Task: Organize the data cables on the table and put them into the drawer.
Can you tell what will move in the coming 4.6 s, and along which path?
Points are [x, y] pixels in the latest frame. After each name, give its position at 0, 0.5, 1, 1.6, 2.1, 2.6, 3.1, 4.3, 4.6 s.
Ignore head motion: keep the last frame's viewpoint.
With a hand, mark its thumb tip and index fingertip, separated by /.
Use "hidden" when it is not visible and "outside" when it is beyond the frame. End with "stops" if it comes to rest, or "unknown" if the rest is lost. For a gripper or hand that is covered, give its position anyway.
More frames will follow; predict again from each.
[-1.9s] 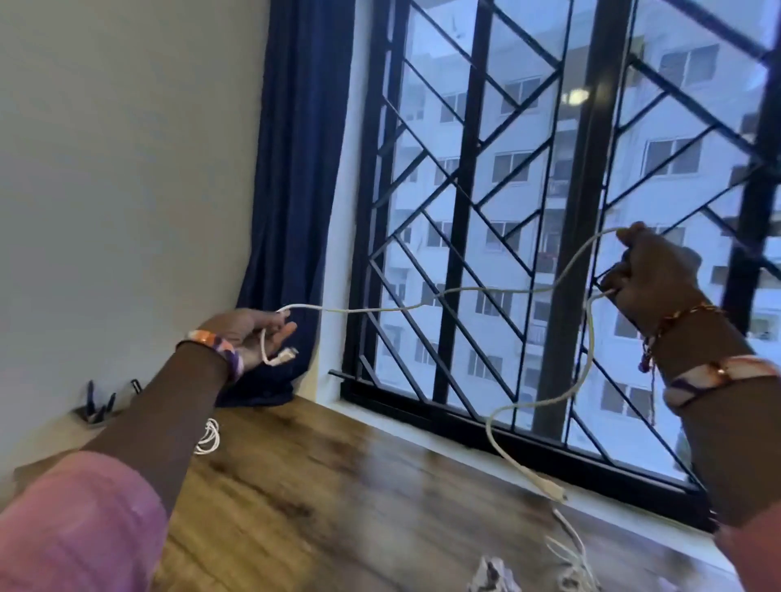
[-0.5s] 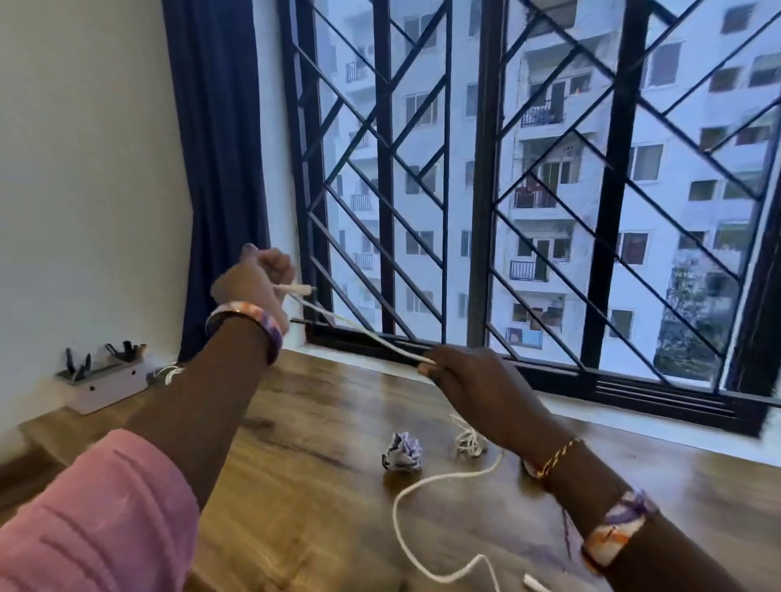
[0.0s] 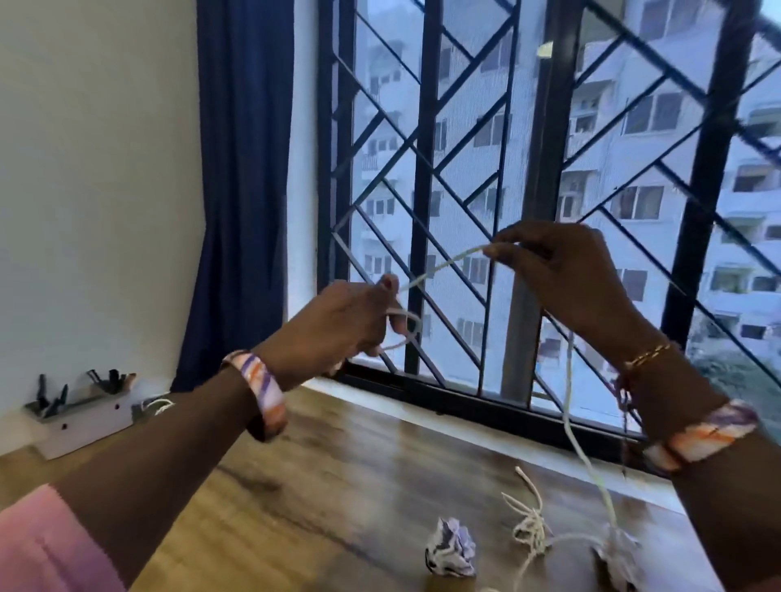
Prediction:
white data cable: [470, 251] [380, 300] [399, 293] [317, 300] [311, 265] [418, 371] [309, 312] [444, 358] [356, 296]
left hand: [399, 274]/[407, 332] [306, 230]/[321, 223] [401, 262]/[404, 311] [256, 243]/[260, 237] [270, 217]/[297, 246] [420, 351]/[423, 407] [258, 217]/[348, 244] [416, 293]/[433, 368] [338, 254]/[347, 295]
right hand: [485, 240]/[484, 250] [380, 308]/[377, 321] [419, 266]/[432, 284] [341, 305]/[347, 323] [345, 283]/[343, 305] [473, 305]/[462, 333] [499, 527]/[465, 496] [416, 307]/[420, 327] [356, 268]/[352, 281]

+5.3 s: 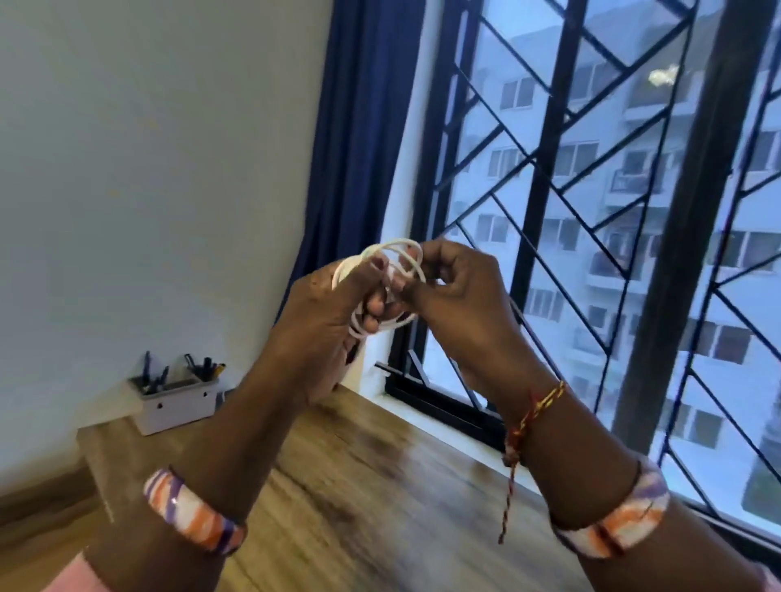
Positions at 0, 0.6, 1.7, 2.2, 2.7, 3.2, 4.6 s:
white data cable: [378, 283] [344, 315] [335, 345] outside hidden hidden outside
left hand: [389, 254]/[410, 276] [333, 302]/[365, 307] [325, 330]/[327, 337] unknown
right hand: [392, 280]/[392, 268] [365, 320]/[334, 295] [338, 347]/[314, 325] unknown

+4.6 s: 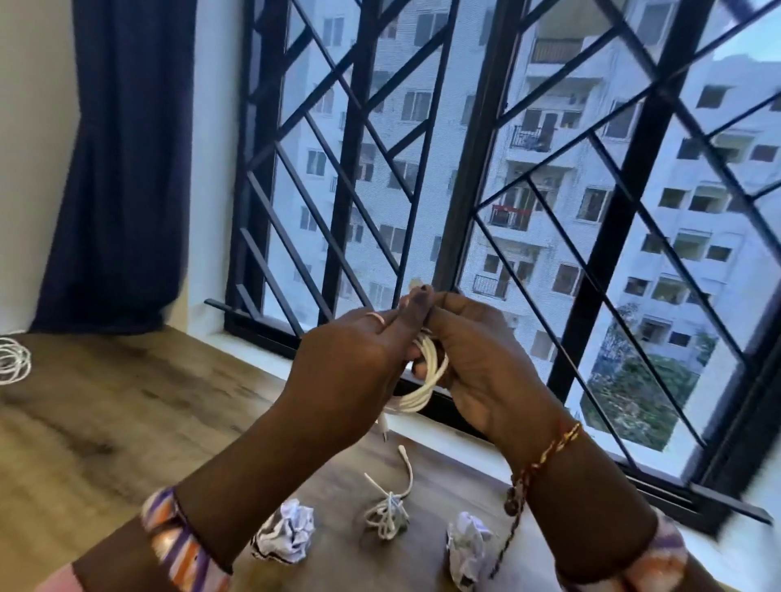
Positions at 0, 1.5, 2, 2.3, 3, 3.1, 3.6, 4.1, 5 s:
white data cable: [417, 366] [355, 477] hidden hidden hidden hidden hidden outside outside
left hand: [404, 351]/[421, 293] [367, 399]/[393, 441] unknown
right hand: [404, 293]/[394, 310] [347, 453]/[349, 401] unknown

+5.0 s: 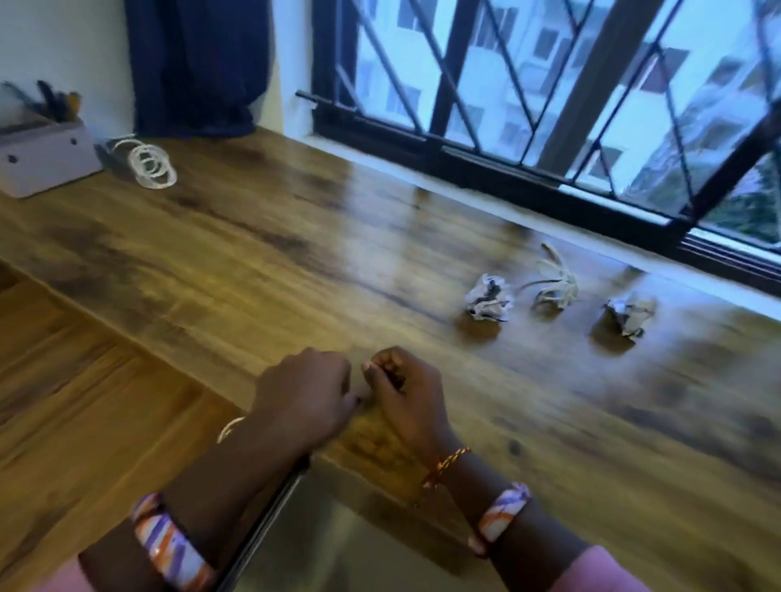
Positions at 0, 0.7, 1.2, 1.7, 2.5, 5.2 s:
white data cable: [556, 288] [556, 288] [633, 252] [363, 143] hidden [668, 361]
left hand: [364, 382]/[347, 381] [561, 286]/[577, 261] [663, 226]/[633, 185] unknown
right hand: [367, 367]/[368, 373] [587, 314]/[623, 258] [682, 251]/[677, 222] unknown

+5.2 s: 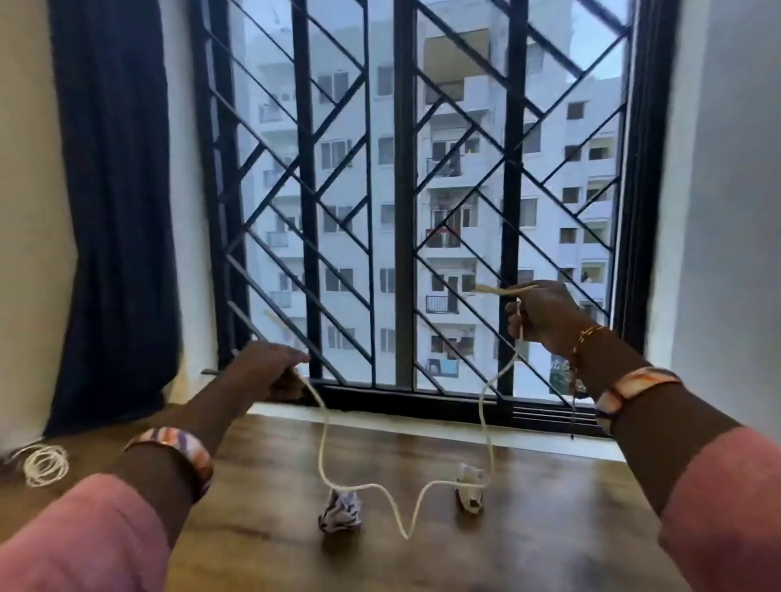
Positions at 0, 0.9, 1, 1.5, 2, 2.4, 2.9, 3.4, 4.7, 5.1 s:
white data cable: [405, 519] [377, 346] [390, 343] [175, 422] outside outside [98, 318] outside hidden hidden
left hand: [311, 361]/[316, 368] [249, 310]/[225, 339] [155, 276]/[139, 316] [6, 309]/outside outside outside outside outside unknown
right hand: [517, 303]/[507, 297] [350, 264]/[338, 269] [355, 251]/[347, 254] [113, 308]/[103, 325] outside [44, 290]/[169, 337] [165, 326]/[182, 343] [144, 308]/[144, 330] outside outside

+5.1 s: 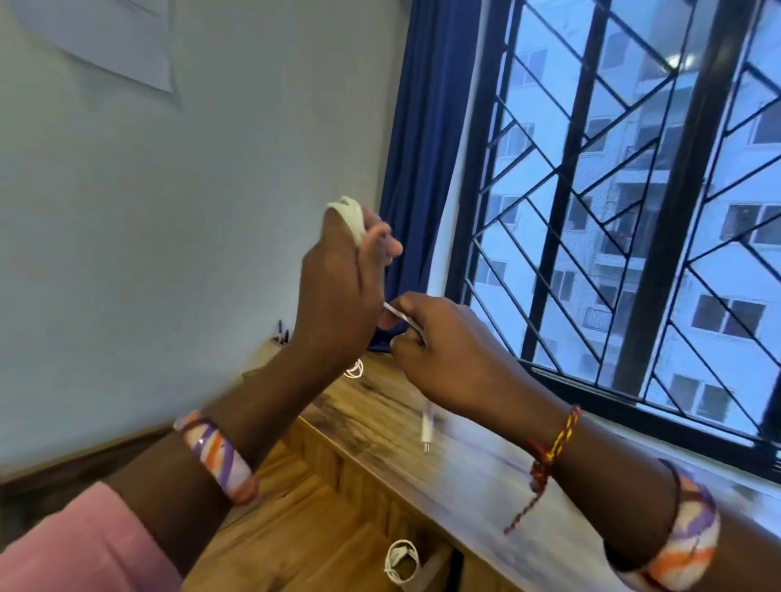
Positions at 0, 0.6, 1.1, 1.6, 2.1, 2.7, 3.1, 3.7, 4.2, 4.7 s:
white data cable: [356, 238] [447, 301] [593, 291] [672, 297] [673, 304] [642, 329] [577, 337] [489, 389] [550, 404] [603, 387]
left hand: [382, 221]/[388, 227] [458, 261]/[466, 304] [615, 274]/[607, 290] [675, 290]/[664, 291] [677, 295]/[687, 295] [647, 315]/[653, 318] [580, 324]/[585, 326] [495, 370]/[504, 367] [549, 398]/[567, 390] [600, 357]/[601, 329]
right hand: [391, 329]/[373, 321] [437, 254]/[417, 260] [584, 300]/[579, 304] [686, 293]/[667, 300] [684, 311]/[679, 310] [650, 346]/[643, 339] [602, 358]/[578, 350] [500, 413]/[498, 386] [579, 344]/[567, 350] [601, 316]/[601, 339]

